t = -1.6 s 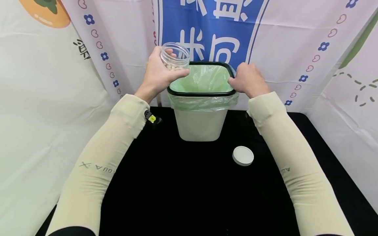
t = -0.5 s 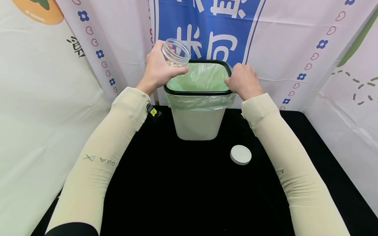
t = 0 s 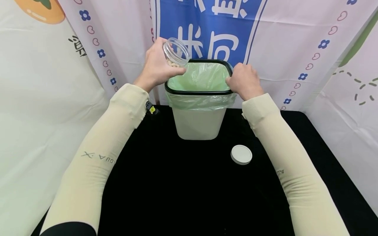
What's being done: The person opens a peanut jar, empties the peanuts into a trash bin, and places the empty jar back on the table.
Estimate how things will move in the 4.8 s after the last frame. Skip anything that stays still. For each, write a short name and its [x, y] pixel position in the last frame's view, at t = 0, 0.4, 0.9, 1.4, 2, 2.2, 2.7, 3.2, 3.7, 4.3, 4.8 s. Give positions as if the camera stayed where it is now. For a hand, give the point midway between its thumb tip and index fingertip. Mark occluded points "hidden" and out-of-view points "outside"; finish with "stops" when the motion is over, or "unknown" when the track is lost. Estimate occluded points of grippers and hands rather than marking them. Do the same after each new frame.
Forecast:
clear plastic jar: [174, 54] [175, 55] [176, 57] [177, 59] [178, 60] [179, 60] [180, 61] [181, 62] [181, 62] stops

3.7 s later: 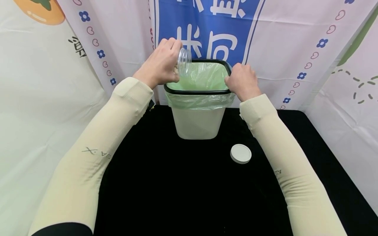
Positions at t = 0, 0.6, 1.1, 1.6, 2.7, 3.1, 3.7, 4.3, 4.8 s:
left hand: [172, 63] [173, 62] [173, 61] [174, 60] [174, 56] [177, 55] [178, 53] stops

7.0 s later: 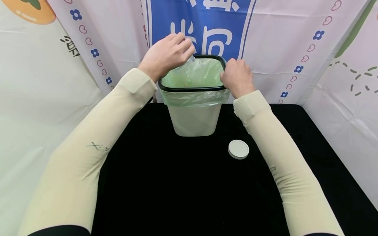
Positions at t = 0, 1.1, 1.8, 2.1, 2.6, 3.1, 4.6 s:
clear plastic jar: [183, 62] [185, 64] [184, 64] [182, 63] [180, 62] [179, 61] [176, 60]
left hand: [176, 47] [180, 48] [175, 50] [174, 50] [171, 51] [168, 53] [167, 59]

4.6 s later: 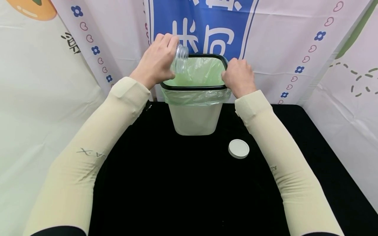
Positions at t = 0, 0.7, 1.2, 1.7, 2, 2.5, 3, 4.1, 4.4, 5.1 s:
clear plastic jar: [178, 58] [176, 56] [176, 56] [174, 56] [174, 56] [175, 60] [174, 68] [174, 97] [179, 106] [188, 123]
left hand: [169, 58] [170, 58] [171, 58] [172, 59] [173, 61] [176, 65] [176, 72] [178, 101] [182, 108] [191, 124]

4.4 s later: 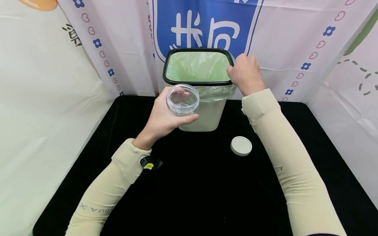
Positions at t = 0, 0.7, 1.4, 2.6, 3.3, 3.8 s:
clear plastic jar: [182, 102] [192, 119] [198, 130] [203, 138] stops
left hand: [186, 104] [194, 121] [199, 130] [203, 138] stops

